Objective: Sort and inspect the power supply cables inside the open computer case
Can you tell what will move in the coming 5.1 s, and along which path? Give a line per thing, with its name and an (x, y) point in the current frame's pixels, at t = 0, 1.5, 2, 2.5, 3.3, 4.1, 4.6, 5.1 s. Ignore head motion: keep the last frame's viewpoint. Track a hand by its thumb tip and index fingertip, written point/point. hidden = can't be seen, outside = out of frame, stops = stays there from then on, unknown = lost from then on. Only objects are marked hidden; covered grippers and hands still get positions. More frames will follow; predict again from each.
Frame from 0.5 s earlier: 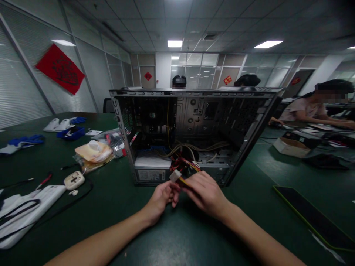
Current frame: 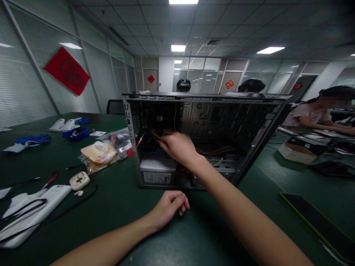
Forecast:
multicolored power cable bundle with white connector: (158, 138) (159, 134) (157, 134) (157, 135) (155, 136) (158, 141) (159, 164) (187, 197)
left hand: (186, 194)/(187, 210) (191, 201)/(189, 217) (192, 201)/(189, 217) (192, 201)/(189, 217) (192, 203)/(189, 215) (161, 163)/(169, 157) (162, 167)/(170, 184) (191, 206)/(191, 222)
right hand: (159, 142)/(162, 142) (161, 136)/(166, 139) (159, 137)/(164, 139) (158, 137)/(164, 139) (155, 134)/(160, 138) (167, 138)/(173, 145) (190, 187)/(196, 196) (189, 203)/(192, 219)

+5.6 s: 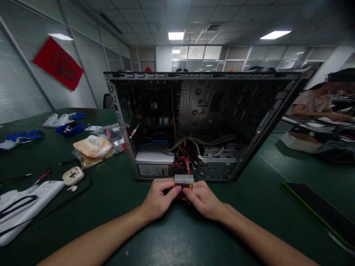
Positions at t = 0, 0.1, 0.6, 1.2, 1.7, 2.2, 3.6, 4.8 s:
left hand: (181, 187)/(181, 197) (180, 186)/(180, 198) (176, 184)/(177, 194) (181, 188)/(183, 191) (176, 186)/(176, 189) (175, 186)/(180, 188) (181, 189)/(183, 189) (181, 190)/(184, 199)
right hand: (184, 190)/(190, 208) (185, 188)/(191, 207) (189, 183)/(194, 206) (190, 185)/(192, 206) (184, 190)/(189, 205) (182, 190)/(179, 192) (184, 188)/(179, 187) (183, 201)/(177, 195)

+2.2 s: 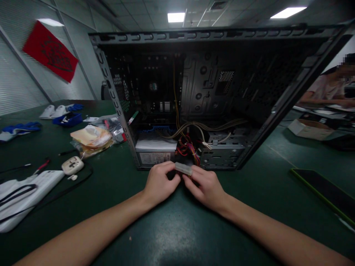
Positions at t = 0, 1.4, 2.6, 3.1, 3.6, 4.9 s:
multicolored power cable bundle with white connector: (184, 174) (191, 173) (189, 179) (187, 186) (175, 159) (151, 112)
left hand: (178, 174)/(183, 175) (184, 176)/(186, 177) (185, 176)/(188, 186) (183, 179)/(180, 192) (172, 164)/(180, 175) (188, 184)/(191, 191)
right hand: (185, 177)/(182, 179) (187, 175)/(182, 174) (187, 188)/(180, 182) (187, 199)/(182, 197) (173, 166)/(176, 168) (150, 114)/(157, 117)

